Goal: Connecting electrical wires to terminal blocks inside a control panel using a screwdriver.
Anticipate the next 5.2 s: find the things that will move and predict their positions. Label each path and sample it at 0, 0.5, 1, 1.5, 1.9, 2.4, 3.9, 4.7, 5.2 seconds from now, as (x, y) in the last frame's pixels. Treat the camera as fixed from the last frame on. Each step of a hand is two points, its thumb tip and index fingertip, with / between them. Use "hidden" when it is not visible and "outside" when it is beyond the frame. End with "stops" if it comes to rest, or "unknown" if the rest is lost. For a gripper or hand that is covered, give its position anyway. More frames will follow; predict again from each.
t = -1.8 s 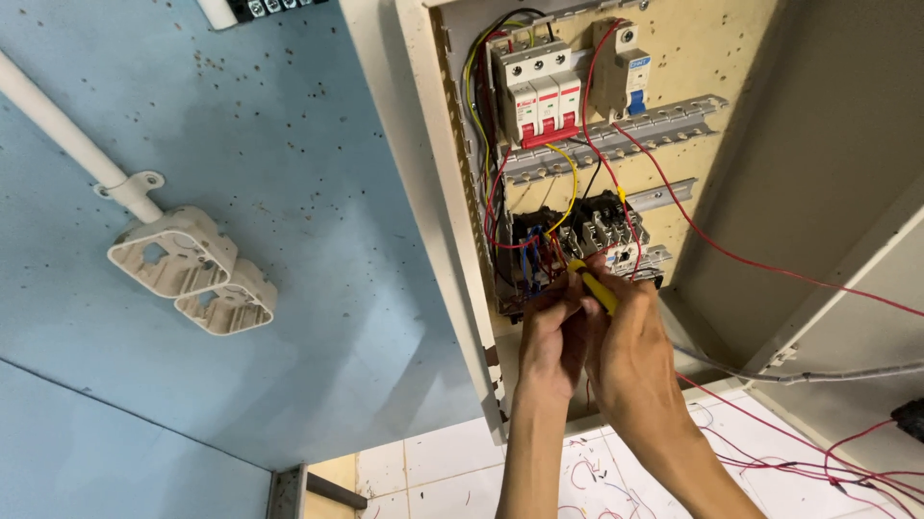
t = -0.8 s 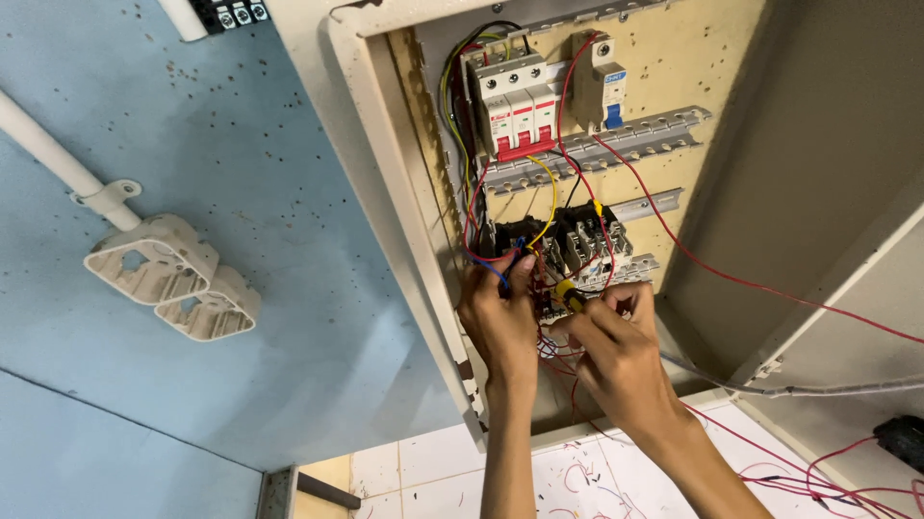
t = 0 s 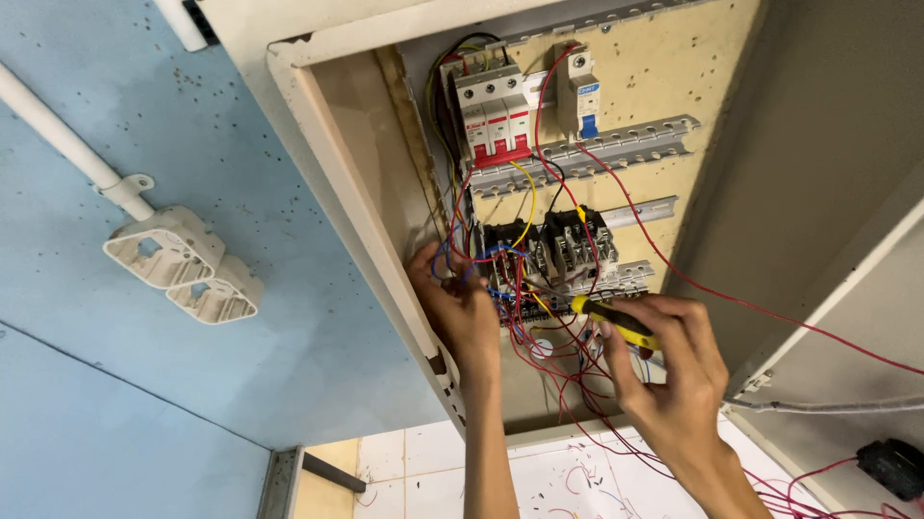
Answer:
yellow and black screwdriver: (592, 310) (620, 315) (682, 328) (671, 332) (600, 331) (564, 313) (556, 323) (537, 351) (553, 369)
bunch of red and blue wires: (465, 259) (487, 247) (492, 306) (503, 283) (486, 268) (481, 270) (509, 301) (502, 308) (512, 313)
left hand: (465, 273)/(436, 246) (510, 250)/(506, 265) (507, 312)/(499, 347) (524, 280)/(509, 279) (492, 271)/(483, 268) (487, 272)/(481, 272) (545, 319)/(525, 308) (526, 319)/(518, 306) (546, 321)/(526, 310)
right hand: (612, 323)/(618, 303) (644, 327)/(651, 321) (737, 332)/(781, 322) (716, 330)/(755, 323) (613, 352)/(645, 340) (575, 343)/(597, 339) (584, 391)/(563, 342) (531, 380)/(524, 354) (551, 384)/(562, 356)

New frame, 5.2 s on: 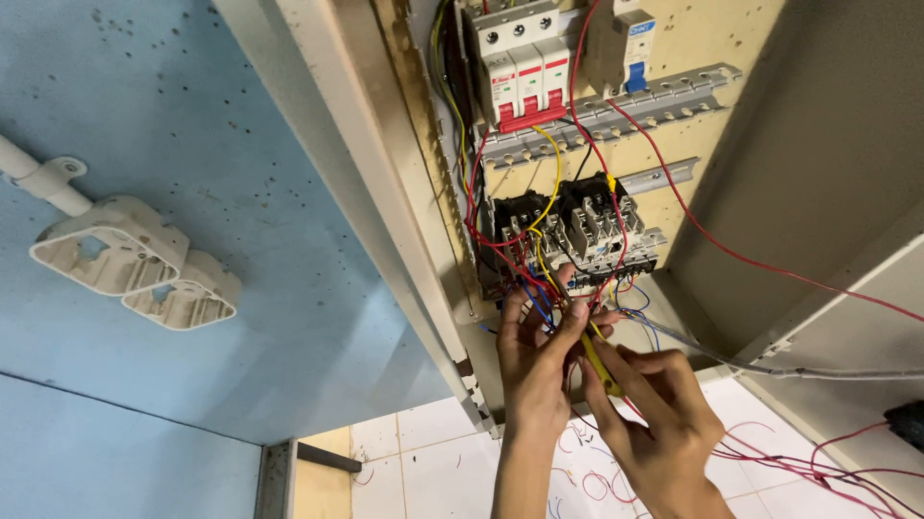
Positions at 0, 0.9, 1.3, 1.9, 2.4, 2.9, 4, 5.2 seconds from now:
yellow and black screwdriver: (593, 356) (604, 353) (605, 349) (597, 336) (591, 352) (581, 317) (606, 343) (619, 347)
left hand: (578, 302)/(550, 289) (585, 298)/(557, 288) (589, 296)/(558, 288) (574, 307)/(546, 296) (580, 298)/(553, 299) (564, 320)/(563, 281) (585, 310)/(552, 302) (605, 296)/(561, 292)
right hand: (592, 373)/(603, 341) (604, 369)/(613, 344) (606, 365)/(617, 341) (605, 372)/(569, 351) (584, 376)/(611, 322) (594, 375)/(588, 340) (602, 374)/(593, 343) (608, 362)/(625, 329)

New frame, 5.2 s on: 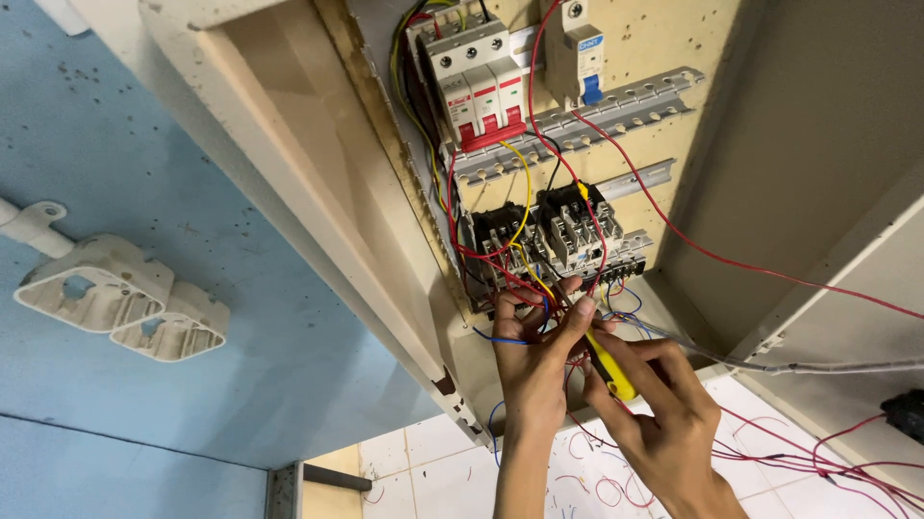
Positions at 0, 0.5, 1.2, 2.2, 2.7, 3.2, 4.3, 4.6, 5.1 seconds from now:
yellow and black screwdriver: (601, 356) (601, 356) (603, 353) (601, 362) (603, 354) (599, 334) (561, 243) (536, 257) (570, 265)
bunch of red and blue wires: (531, 303) (533, 300) (533, 292) (528, 291) (528, 284) (525, 279) (475, 281) (470, 276) (483, 310)
short yellow wire: (528, 193) (528, 193) (528, 193) (528, 193) (528, 193) (528, 193) (528, 193) (523, 183) (508, 203)
left hand: (585, 305)/(543, 303) (584, 302)/(542, 309) (585, 301)/(545, 308) (579, 300)/(544, 311) (584, 299)/(546, 311) (574, 302)/(539, 307) (515, 240)/(507, 236) (497, 234)/(492, 235) (493, 278)/(497, 285)
right hand: (591, 372)/(605, 337) (593, 376)/(602, 338) (597, 373)/(606, 332) (605, 384)/(597, 343) (605, 375)/(607, 335) (592, 364)/(582, 333) (543, 261)/(540, 234) (545, 289)/(553, 258) (530, 226)/(539, 229)

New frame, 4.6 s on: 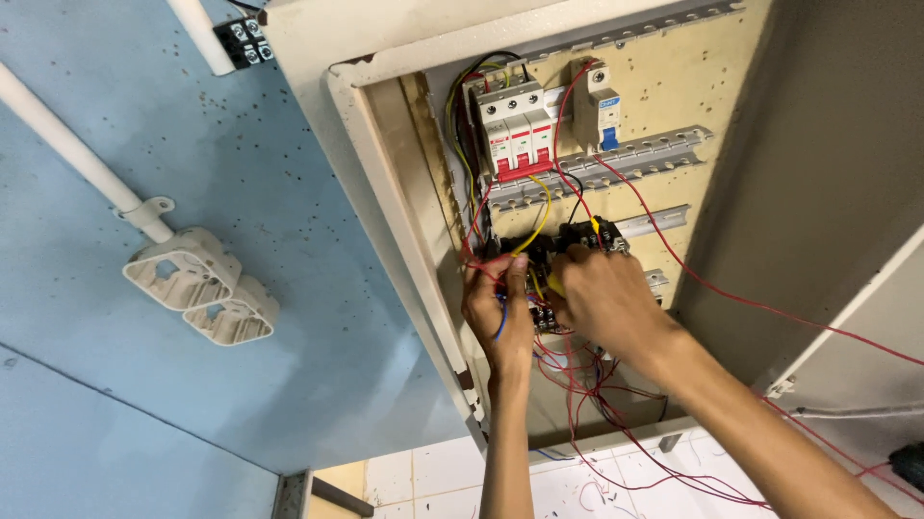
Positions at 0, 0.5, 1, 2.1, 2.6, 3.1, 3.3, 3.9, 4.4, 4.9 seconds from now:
yellow and black screwdriver: (556, 283) (586, 290) (610, 237) (617, 234) (580, 234) (579, 234) (558, 240) (563, 227) (541, 223) (542, 231)
bunch of red and blue wires: (497, 281) (501, 311) (514, 348) (583, 395) (566, 404) stops
short yellow wire: (547, 213) (534, 229) (550, 238) (503, 223) stops
left hand: (521, 258)/(517, 258) (515, 297)/(518, 304) (529, 324)/(533, 342) (587, 505)/(597, 469) (592, 423)/(593, 416) (550, 300)/(560, 304) (525, 234)/(558, 232) (565, 249)/(568, 197) (558, 243)/(566, 201) (565, 248)/(567, 212)
right hand: (562, 313)/(571, 285) (551, 252)/(559, 256) (570, 241)/(619, 276) (648, 246)/(645, 215) (600, 262)/(608, 232) (596, 273)/(601, 241) (582, 300)/(561, 263) (556, 265)/(603, 215) (519, 285)/(550, 210) (600, 280)/(557, 267)

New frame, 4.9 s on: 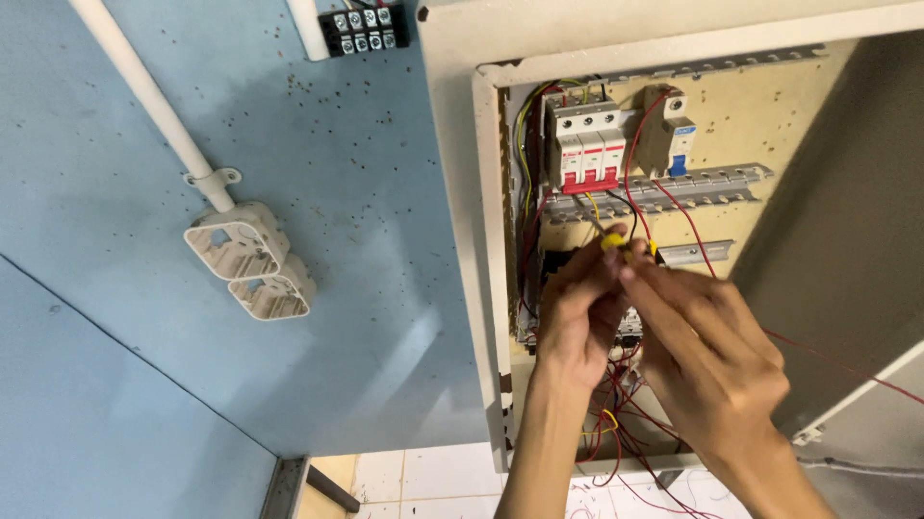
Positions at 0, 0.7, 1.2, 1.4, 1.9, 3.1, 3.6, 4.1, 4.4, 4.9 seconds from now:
yellow and black screwdriver: (614, 242) (617, 253) (595, 228) (613, 257) (626, 256) (659, 277) (663, 269) (643, 231) (634, 238) (622, 251)
left hand: (619, 264)/(622, 229) (600, 241)/(606, 223) (592, 242)/(607, 221) (606, 256)/(619, 220) (600, 234)/(636, 225) (649, 244)/(656, 239) (658, 243)/(654, 229) (628, 239)/(647, 218) (624, 244)/(638, 212) (613, 249)/(628, 213)
right hand: (666, 296)/(626, 278) (612, 290)/(638, 244) (621, 294)/(597, 228) (596, 297)/(657, 240) (664, 309)/(616, 259) (675, 318)/(678, 273) (643, 312)/(686, 260) (684, 270)/(637, 250) (618, 271)/(640, 240) (625, 290)/(587, 291)

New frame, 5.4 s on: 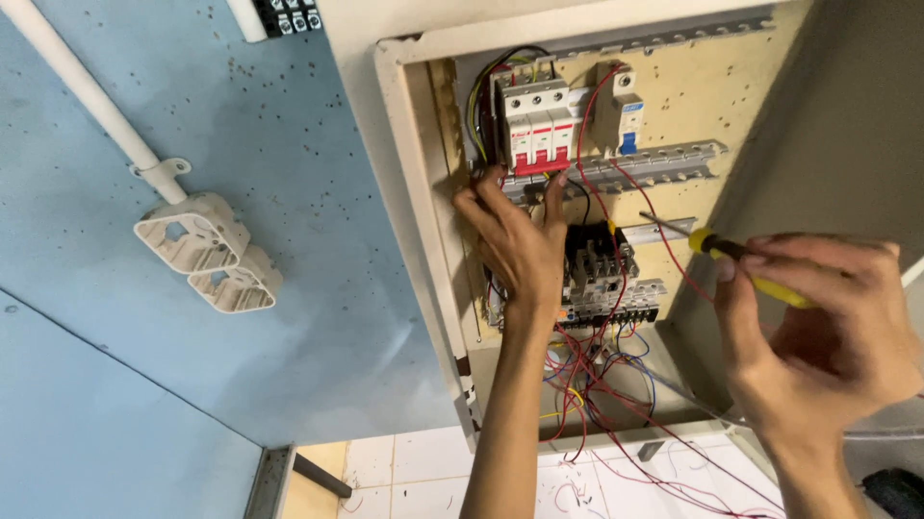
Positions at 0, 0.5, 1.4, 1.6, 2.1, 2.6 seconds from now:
yellow and black screwdriver: (718, 248) (682, 272) (640, 301) (670, 305) (732, 288) (823, 174)
single-pole circuit breaker with blue switch: (621, 112) (621, 112) (621, 112) (621, 112) (621, 112) (697, 180)
bunch of red and blue wires: (580, 378) (580, 378) (577, 369) (573, 372) (582, 370) (607, 370)
short yellow wire: (540, 190) (538, 188) (526, 241) (530, 252) (537, 313) hidden
red wire with yellow tape: (580, 169) (580, 169) (575, 182) (577, 186) (644, 228) (735, 204)
left hand: (560, 177)/(505, 178) (545, 204)/(507, 212) (524, 256)/(532, 262) (533, 267)/(546, 281) (550, 323)/(484, 310) (580, 236)/(538, 204)
right hand: (737, 249)/(754, 268) (600, 206)/(595, 189) (551, 268)/(544, 258) (558, 274)/(549, 271) (628, 190)/(620, 232) (901, 14)/(826, 65)

